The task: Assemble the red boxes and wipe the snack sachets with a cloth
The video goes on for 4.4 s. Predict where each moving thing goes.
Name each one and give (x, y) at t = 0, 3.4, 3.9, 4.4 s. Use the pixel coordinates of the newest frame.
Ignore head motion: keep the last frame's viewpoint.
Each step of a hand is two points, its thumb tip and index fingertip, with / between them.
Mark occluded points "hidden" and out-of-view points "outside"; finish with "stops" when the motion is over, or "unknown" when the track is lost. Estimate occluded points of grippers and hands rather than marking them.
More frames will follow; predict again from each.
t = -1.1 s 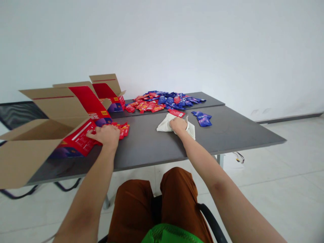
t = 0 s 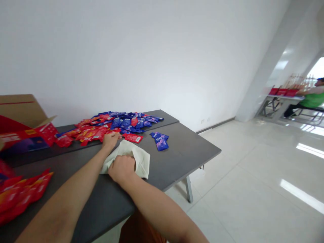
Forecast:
white cloth: (131, 158) (112, 162) (119, 156) (115, 161)
red snack sachet: (132, 138) hidden (102, 175) hidden
left hand: (119, 134)/(122, 136) (104, 180)/(83, 152) (105, 178)/(90, 153) (105, 180)/(95, 154)
right hand: (113, 163)/(118, 162) (103, 168)/(101, 173) (104, 166)/(100, 161) (101, 168)/(102, 165)

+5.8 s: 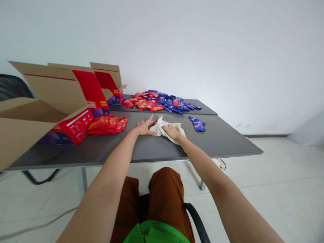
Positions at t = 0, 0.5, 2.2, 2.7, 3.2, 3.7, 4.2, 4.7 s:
white cloth: (167, 129) (170, 126) (177, 121) (167, 120) (160, 126) (159, 126) (156, 125) (160, 123)
red snack sachet: (153, 125) (157, 131) (159, 123) (153, 125) (146, 128) (146, 126) (147, 128) (147, 129)
left hand: (157, 136)/(153, 115) (157, 136)/(151, 118) (162, 127)/(164, 124) (144, 124)/(145, 121) (151, 126)/(152, 124) (148, 124)/(148, 122) (154, 125)/(152, 122) (147, 126)/(148, 122)
right hand: (163, 126)/(162, 133) (162, 124)/(162, 124) (186, 112)/(184, 113) (170, 111)/(164, 114) (153, 125)/(153, 121) (153, 128)/(151, 127) (151, 126)/(149, 126) (154, 121)/(154, 121)

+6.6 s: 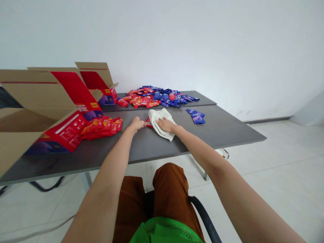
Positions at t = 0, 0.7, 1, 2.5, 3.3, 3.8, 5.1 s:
white cloth: (162, 124) (165, 123) (155, 128) (161, 120) (152, 128) (164, 121) (166, 121)
red snack sachet: (148, 124) (149, 127) hidden (146, 125) (146, 125) (147, 125) (127, 124)
left hand: (147, 125)/(144, 120) (147, 129)/(147, 128) (145, 123)/(144, 125) (145, 126)/(144, 126) (144, 120)/(145, 123) (146, 126)/(144, 126) (137, 121)/(138, 124)
right hand: (155, 121)/(155, 120) (156, 121)/(157, 118) (148, 133)/(145, 124) (156, 120)/(152, 117) (149, 130)/(140, 130) (159, 121)/(155, 118) (160, 120)/(157, 117)

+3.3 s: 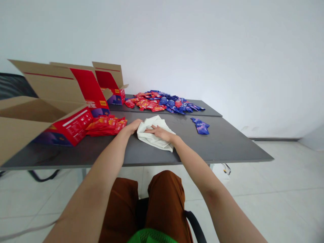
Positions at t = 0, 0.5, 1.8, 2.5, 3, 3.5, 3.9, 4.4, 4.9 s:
white cloth: (155, 132) (168, 127) (170, 127) (170, 127) (167, 131) (164, 131) (164, 130) (169, 123) (166, 126)
red snack sachet: (150, 129) (150, 129) (132, 125) (125, 122) stops
red snack sachet: hidden hidden hidden hidden hidden hidden (154, 108) (156, 125) (153, 127)
left hand: (148, 123)/(149, 126) (150, 129)/(148, 129) (141, 123)/(142, 126) (131, 124)/(132, 125) (145, 116)/(143, 117) (156, 109)/(153, 107) (152, 109)/(153, 109) (156, 125)/(159, 123) (154, 126)/(158, 122)
right hand: (153, 134)/(144, 133) (164, 126)/(160, 122) (165, 126)/(162, 122) (165, 126)/(163, 123) (156, 129)/(158, 124) (148, 130)/(156, 122) (155, 126)/(157, 122) (161, 121)/(159, 118) (155, 125)/(155, 120)

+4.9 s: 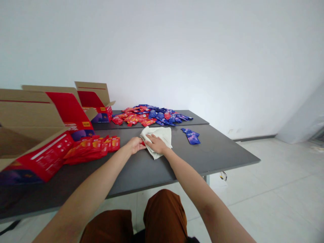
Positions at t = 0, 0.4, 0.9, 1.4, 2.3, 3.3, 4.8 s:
right hand: (145, 142)/(145, 135) (151, 141)/(147, 136) (151, 139)/(149, 134) (150, 143)/(145, 138) (154, 147)/(145, 147) (154, 143)/(151, 137) (152, 146)/(145, 146)

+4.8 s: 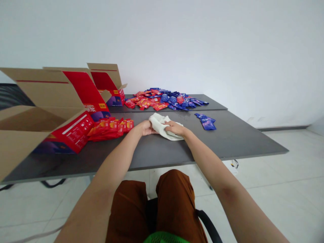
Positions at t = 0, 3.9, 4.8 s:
white cloth: (166, 127) (171, 123) (172, 124)
left hand: (159, 123)/(162, 121) (162, 128)/(145, 110) (155, 128)/(152, 113)
right hand: (165, 130)/(159, 130) (164, 131)/(156, 124) (163, 129)/(158, 121)

